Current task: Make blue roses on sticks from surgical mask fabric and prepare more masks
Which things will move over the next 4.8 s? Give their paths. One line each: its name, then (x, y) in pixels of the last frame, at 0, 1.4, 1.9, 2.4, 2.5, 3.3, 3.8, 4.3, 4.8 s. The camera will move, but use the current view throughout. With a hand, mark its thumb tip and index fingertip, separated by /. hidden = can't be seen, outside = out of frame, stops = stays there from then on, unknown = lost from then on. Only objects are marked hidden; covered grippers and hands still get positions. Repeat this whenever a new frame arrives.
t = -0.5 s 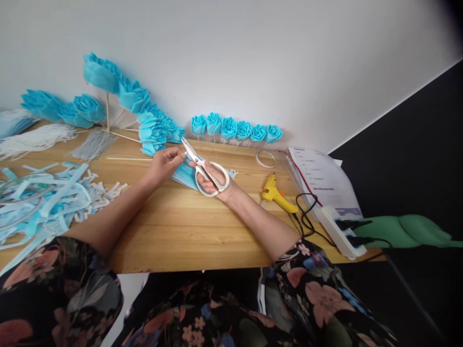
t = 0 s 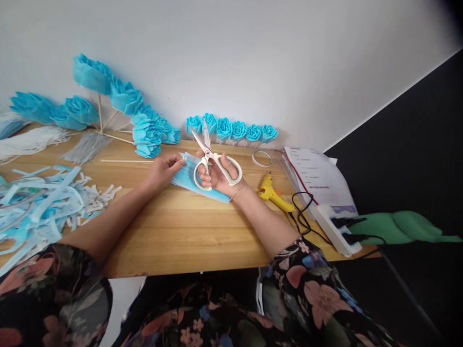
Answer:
white-handled scissors: (213, 160) (201, 175) (199, 175) (203, 170) stops
bunch of white ear loops: hidden (164, 187) (163, 187) (165, 188) (165, 188) (164, 192) (162, 209) (135, 210) (138, 209)
left hand: (186, 161)/(182, 168) (182, 149)/(180, 148) (181, 151)/(176, 154) (137, 127)/(134, 141) (125, 153)/(128, 173) (166, 179)/(164, 180) (174, 186)/(167, 187) (173, 186)/(165, 192) (169, 181)/(164, 187)
right hand: (216, 147)/(198, 155) (197, 167)/(187, 173) (194, 171)/(185, 174) (201, 163)/(188, 168) (200, 162)/(188, 167) (199, 163)/(188, 167) (201, 159)/(188, 164) (199, 161)/(187, 166) (200, 157)/(186, 164)

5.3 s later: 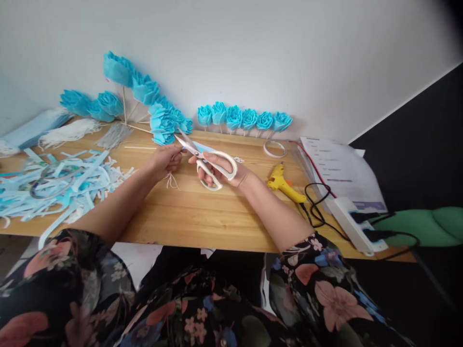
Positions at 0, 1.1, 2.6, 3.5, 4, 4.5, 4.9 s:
white-handled scissors: (205, 159) (199, 163) (195, 162) (199, 164) (227, 139) (221, 161) (221, 163)
stack of blue surgical masks: (204, 151) (197, 144) (199, 151) (205, 153) (207, 157) (204, 167) (204, 167)
bunch of white ear loops: (171, 179) (169, 180) (168, 175) (172, 178) (173, 180) (176, 182) (180, 187)
left hand: (184, 146)/(183, 153) (183, 148)/(179, 148) (181, 149)/(176, 161) (186, 156)/(184, 165) (190, 157)/(180, 167) (186, 150)/(192, 138) (195, 159)/(199, 142)
right hand: (200, 150)/(188, 161) (192, 168)/(191, 170) (190, 156)/(185, 164) (198, 148)/(182, 161) (219, 132)/(211, 137) (219, 165)/(217, 159) (189, 166)/(189, 157)

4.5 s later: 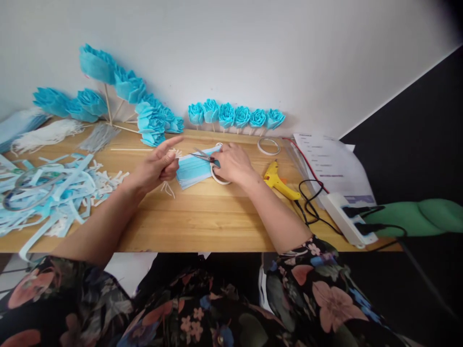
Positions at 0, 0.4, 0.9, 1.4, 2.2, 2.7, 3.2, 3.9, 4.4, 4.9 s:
white-handled scissors: (215, 161) (214, 164) (214, 164) (214, 164) (214, 164) (214, 164) (214, 164) (217, 165) (241, 152) (241, 151)
stack of blue surgical masks: (198, 168) (198, 168) (198, 168) (198, 168) (198, 168) (198, 168) (198, 168) (200, 164) (196, 164) (198, 141)
bunch of white ear loops: (169, 185) (173, 190) (173, 189) (192, 158) (52, 114) (48, 128) hidden hidden hidden hidden
left hand: (177, 152)/(183, 139) (188, 161)/(192, 142) (188, 161)/(198, 151) (187, 155)/(195, 149) (61, 116)/(55, 123) (57, 127)/(51, 132) unknown
right hand: (213, 165)/(211, 158) (181, 168)/(181, 158) (189, 154)/(191, 160) (198, 148)/(201, 154) (216, 133)/(209, 140) (218, 132)/(213, 140) (215, 144)/(212, 148) (221, 167)/(215, 160) (237, 155)/(234, 154) (193, 139)/(192, 132)

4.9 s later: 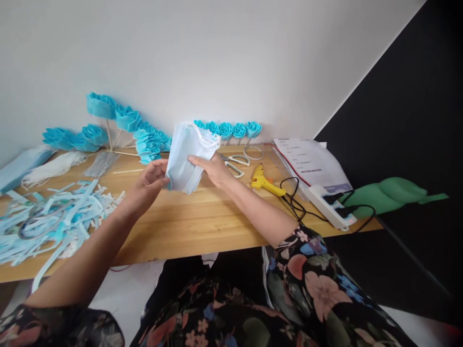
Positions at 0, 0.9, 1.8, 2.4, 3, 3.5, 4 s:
stack of blue surgical masks: (190, 156) (182, 164) (186, 176) (190, 184) (193, 181) (202, 166) (200, 169)
left hand: (171, 176)/(169, 163) (184, 170)/(183, 164) (191, 180)/(190, 182) (192, 190)/(183, 195) (192, 183)/(187, 189) (191, 175)/(187, 180) (182, 171)/(185, 159)
right hand: (185, 155)/(185, 150) (192, 168)/(196, 172) (193, 166)/(196, 149) (223, 144)/(218, 141) (203, 161)/(197, 160) (219, 148)/(223, 156) (198, 189)/(198, 193)

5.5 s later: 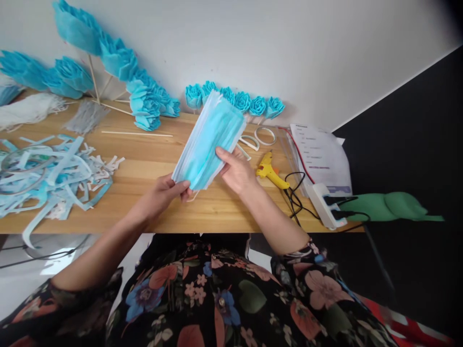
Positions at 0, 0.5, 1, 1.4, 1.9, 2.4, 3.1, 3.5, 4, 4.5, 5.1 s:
white-handled scissors: (245, 143) (245, 143) (245, 143) (245, 143) (245, 143) (245, 143) (239, 142) (234, 143) (197, 169) (197, 165) (197, 163)
stack of blue surgical masks: (210, 141) (202, 133) (195, 148) (200, 143) (217, 133) (221, 132) (190, 137) (191, 138) (187, 138) (186, 135) (180, 137)
left hand: (194, 184)/(188, 194) (189, 171)/(185, 179) (192, 169)/(188, 167) (191, 167)/(189, 166) (195, 169)/(185, 172) (189, 164)/(185, 168) (174, 147)/(170, 149) (176, 150)/(171, 154) (173, 147)/(167, 155) (172, 145)/(165, 154) (174, 148)/(175, 135)
right hand: (214, 147)/(211, 145) (203, 148)/(204, 145) (197, 157)/(200, 157) (198, 154)/(198, 153) (213, 141)/(214, 138) (217, 139)/(217, 135) (238, 147)/(238, 144) (234, 146)/(237, 138) (202, 180)/(194, 168) (199, 178)/(194, 167) (201, 174)/(192, 166)

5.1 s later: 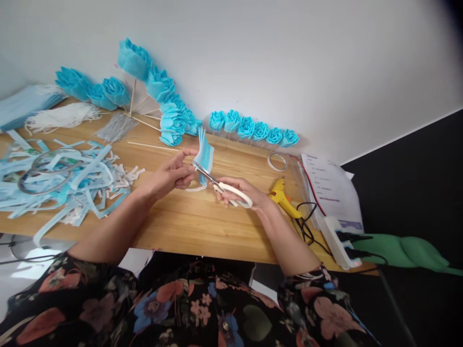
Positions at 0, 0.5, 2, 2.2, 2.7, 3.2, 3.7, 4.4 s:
white-handled scissors: (222, 187) (223, 188) (218, 189) (218, 186) (221, 188) (219, 185) (219, 184) (237, 173)
stack of blue surgical masks: (204, 157) (199, 172) (209, 165) (211, 165) (210, 166) (212, 165) (210, 161) (201, 159)
left hand: (198, 168)/(199, 154) (196, 168)/(207, 161) (208, 176)/(207, 179) (209, 176)/(209, 180) (206, 175)/(208, 178) (206, 174)/(210, 177) (206, 180)/(211, 181) (195, 157)/(197, 155)
right hand: (221, 197)/(210, 185) (225, 194)/(210, 187) (219, 189)/(206, 188) (219, 187)/(206, 186) (219, 188)/(208, 187) (217, 183)/(206, 185) (220, 182)/(206, 185) (234, 175)/(235, 165)

